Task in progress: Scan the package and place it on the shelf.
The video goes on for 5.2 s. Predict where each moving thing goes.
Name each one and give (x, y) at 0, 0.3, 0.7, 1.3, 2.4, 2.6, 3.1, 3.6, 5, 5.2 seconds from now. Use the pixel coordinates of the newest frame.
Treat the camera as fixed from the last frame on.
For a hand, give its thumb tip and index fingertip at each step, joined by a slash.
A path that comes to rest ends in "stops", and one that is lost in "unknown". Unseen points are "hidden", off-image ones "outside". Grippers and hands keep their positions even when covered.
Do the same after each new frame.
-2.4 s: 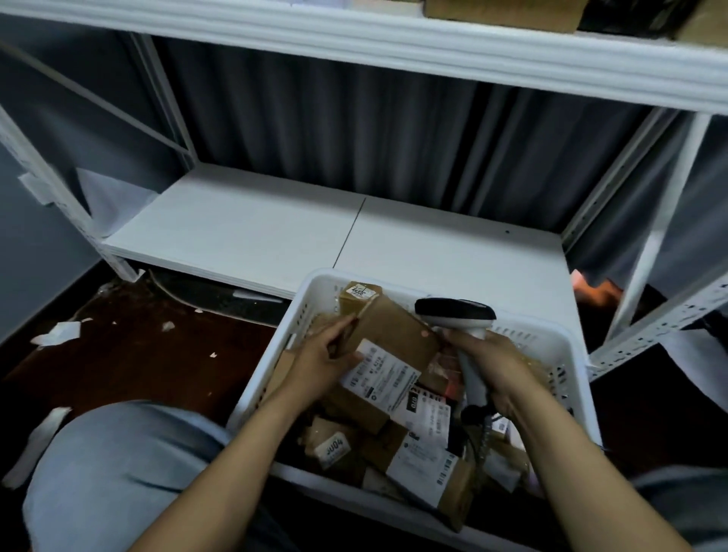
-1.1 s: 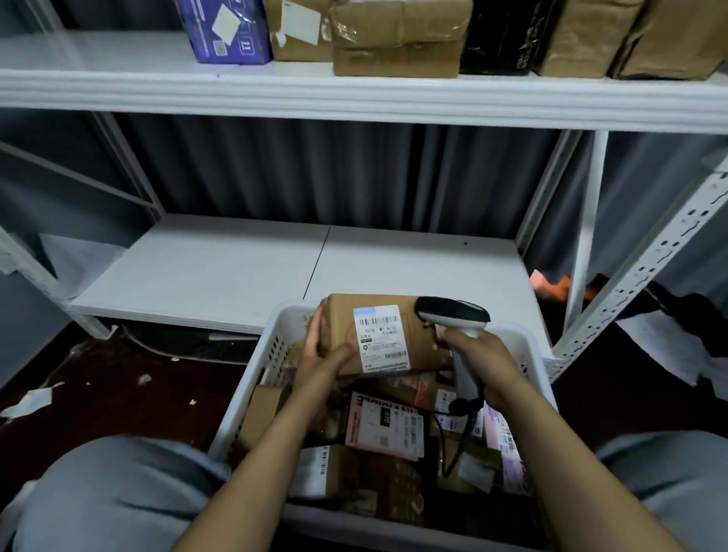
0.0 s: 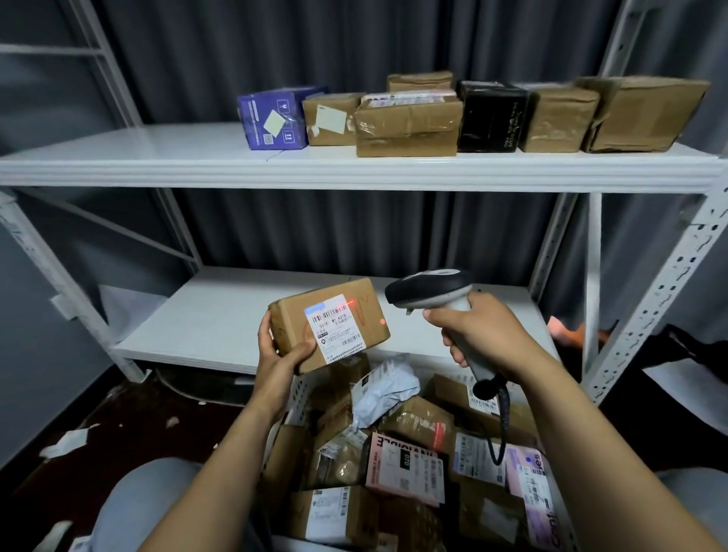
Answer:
handheld barcode scanner: (444, 303) (433, 278) (386, 159) (387, 101) (426, 95) (430, 93) (421, 90) (419, 135) (490, 388) (488, 380)
cardboard box marked 6-1: (330, 323) (320, 302) (244, 197) (250, 131) (320, 119) (324, 119) (331, 117) (322, 121) stops
small cardboard box with red tape and white label: (419, 425) (419, 425) (419, 425) hidden hidden hidden hidden hidden (429, 416) (434, 405)
left hand: (320, 340)/(278, 306) (306, 317)/(264, 292) (213, 189)/(185, 213) (233, 89)/(205, 158) (312, 142)/(300, 85) (309, 138)/(307, 81) (315, 129)/(321, 82) (327, 176)/(323, 126) (400, 452)/(411, 402) (421, 423)/(416, 379)
right hand: (425, 310)/(437, 325) (414, 290)/(429, 303) (365, 173)/(378, 186) (372, 116)/(383, 129) (415, 106)/(425, 113) (418, 103)/(429, 110) (408, 102)/(420, 112) (405, 148)/(416, 164) (481, 399)/(495, 408) (479, 390)/(489, 401)

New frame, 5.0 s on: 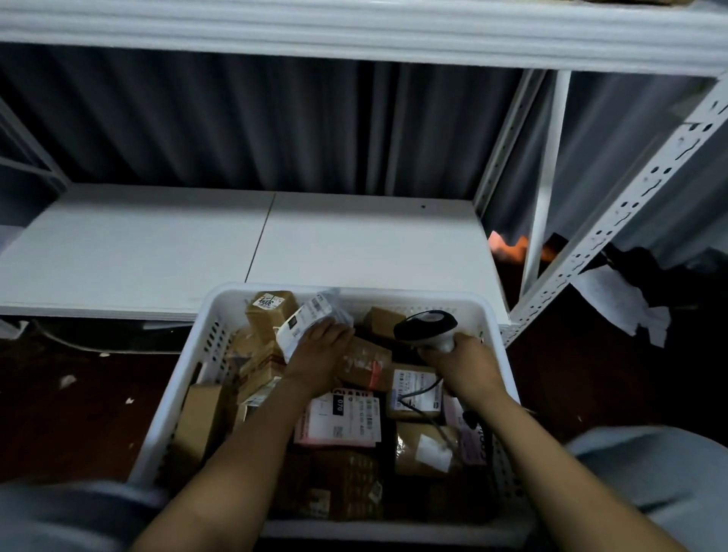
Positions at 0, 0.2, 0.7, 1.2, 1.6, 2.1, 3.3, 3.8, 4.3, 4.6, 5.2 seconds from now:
handheld barcode scanner: (432, 336) (430, 328) (431, 299) (446, 292) (437, 293) (411, 301) (338, 195) outside outside outside outside
small cardboard box with red tape and white label: (364, 364) (368, 356) (350, 339) (358, 318) (350, 328) (264, 303) (172, 200) outside outside outside outside
left hand: (332, 403)/(344, 347) (354, 376)/(349, 324) (319, 328)/(297, 308) (341, 398)/(269, 294) (337, 377)/(279, 278) (262, 354)/(206, 294) (179, 247)/(95, 209) outside outside outside outside
right hand: (422, 348)/(436, 360) (420, 340)/(431, 353) (408, 306)/(400, 304) (422, 286)/(410, 295) (411, 295)/(402, 299) (392, 315)/(404, 332) (309, 218)/(325, 229) outside outside outside outside

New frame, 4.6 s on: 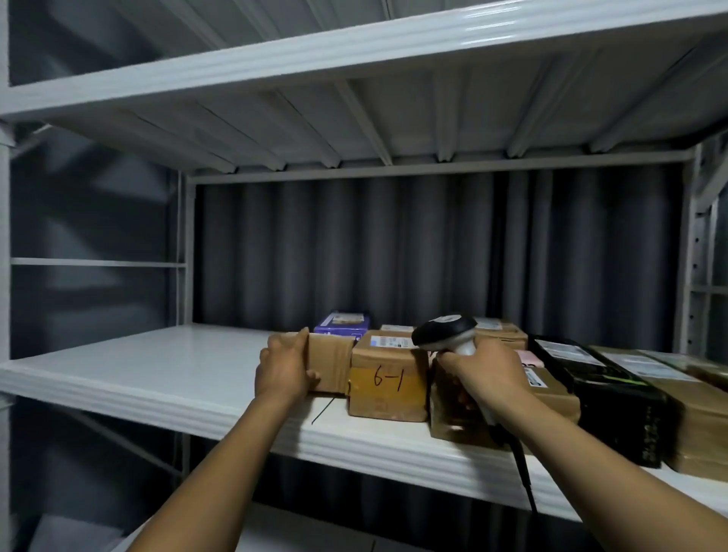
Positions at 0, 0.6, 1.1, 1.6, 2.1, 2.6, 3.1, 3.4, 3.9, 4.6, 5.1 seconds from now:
handheld barcode scanner: (453, 341) (457, 345) (490, 476) outside outside outside outside outside outside outside outside
left hand: (315, 368)/(304, 326) (322, 368)/(320, 329) (342, 474)/(336, 420) outside unknown
right hand: (441, 355)/(450, 368) (446, 358)/(457, 371) (475, 503)/(491, 520) outside outside outside outside outside outside outside outside

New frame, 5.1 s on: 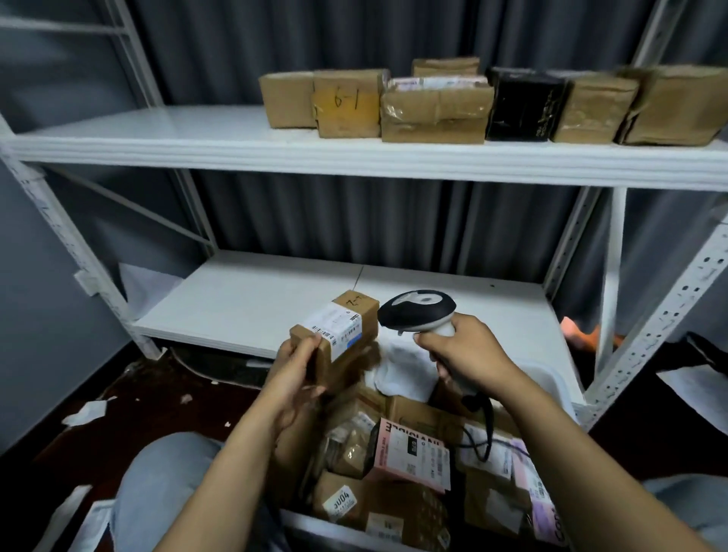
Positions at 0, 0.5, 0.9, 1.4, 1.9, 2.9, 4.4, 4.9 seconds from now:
handheld barcode scanner: (427, 321) (375, 153) (381, 101) (376, 84) (378, 92) (460, 358) (479, 357) (468, 345)
narrow cardboard box marked 4-2: (336, 333) (264, 140) (278, 115) (285, 121) (286, 121) (277, 120) stops
pink and black box: (412, 455) (412, 455) (412, 455) (412, 455) (412, 455) (412, 455) (432, 389) (370, 366)
left hand: (317, 334)/(317, 337) (270, 170)/(215, 134) (274, 133)/(235, 89) (266, 126)/(265, 92) (284, 128)/(275, 91) (388, 408)/(392, 381) (419, 415)/(401, 388) (368, 396)/(338, 348)
right hand: (420, 336)/(425, 343) (362, 169)/(373, 176) (373, 116)/(382, 127) (369, 102)/(376, 108) (372, 106)/(380, 115) (456, 371)/(467, 379) (463, 373)/(458, 365) (453, 355)/(464, 372)

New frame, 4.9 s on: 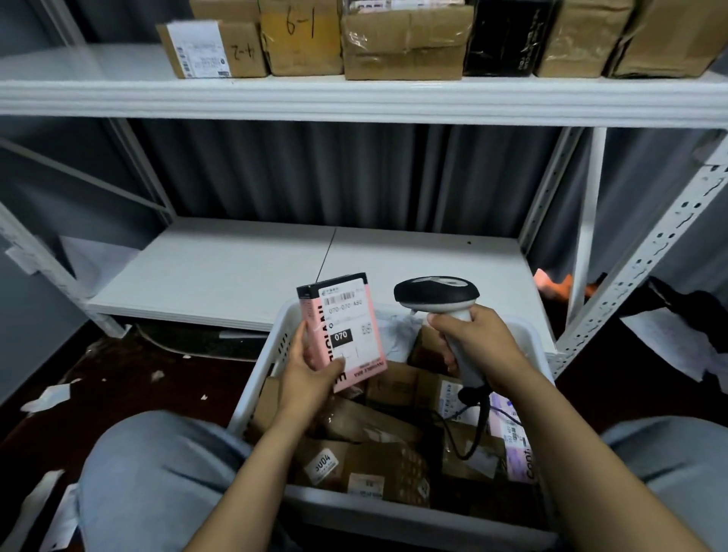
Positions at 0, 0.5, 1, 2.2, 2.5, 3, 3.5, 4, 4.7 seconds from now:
handheld barcode scanner: (445, 305) (441, 302) (438, 298) (252, 15) outside outside outside outside (401, 237)
pink and black box: (342, 332) (334, 333) (343, 328) (98, 49) (114, 40) (121, 28) (151, 24) (141, 13) (141, 58)
left hand: (342, 363)/(307, 316) (338, 361)/(298, 320) (343, 357)/(307, 312) (49, 33)/(73, 46) outside/(76, 45) (149, 52)/(115, 21) (174, 60)/(152, 27) (169, 52)/(144, 2) (324, 295)/(320, 265)
right hand: (429, 316)/(441, 333) (426, 316)/(438, 336) (423, 311)/(434, 330) (243, 34)/(256, 50) outside/(248, 16) outside outside (271, 12)/(288, 13) (392, 251)/(405, 261)

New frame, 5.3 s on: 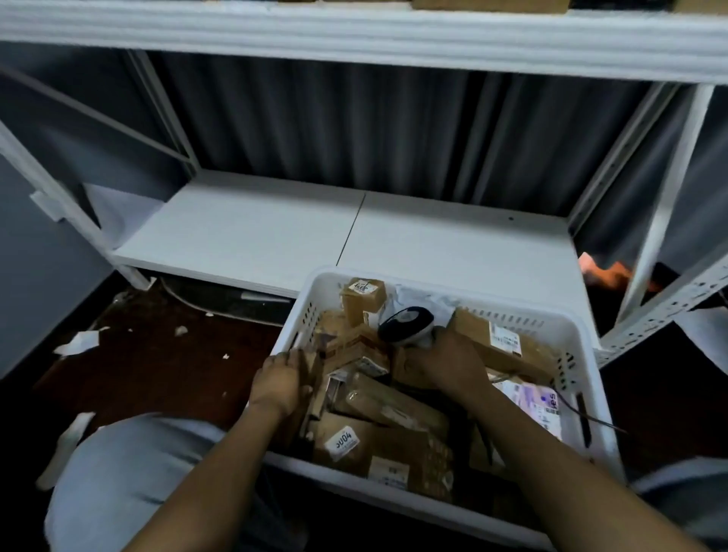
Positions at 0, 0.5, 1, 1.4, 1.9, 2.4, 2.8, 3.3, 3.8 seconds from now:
handheld barcode scanner: (412, 331) (385, 353) (393, 336) (444, 327) (481, 305) (453, 312) (469, 310) (465, 308) (537, 172)
flat cardboard box with red writing: (296, 396) (291, 404) (300, 391) (356, 346) (393, 352) (359, 342) (352, 333) (358, 339) (427, 213)
left hand: (311, 384)/(297, 348) (319, 384)/(306, 336) (310, 374)/(299, 342) (323, 336)/(302, 320) (369, 367)/(337, 310) (345, 357)/(319, 320) (337, 351)/(304, 319) (343, 351)/(308, 317) (358, 204)/(341, 201)
right hand: (402, 343)/(419, 358) (375, 361)/(388, 363) (382, 350)/(394, 360) (429, 327)/(422, 326) (461, 310)/(455, 308) (441, 326)/(448, 337) (459, 329)/(465, 344) (455, 325)/(463, 342) (511, 182)/(514, 175)

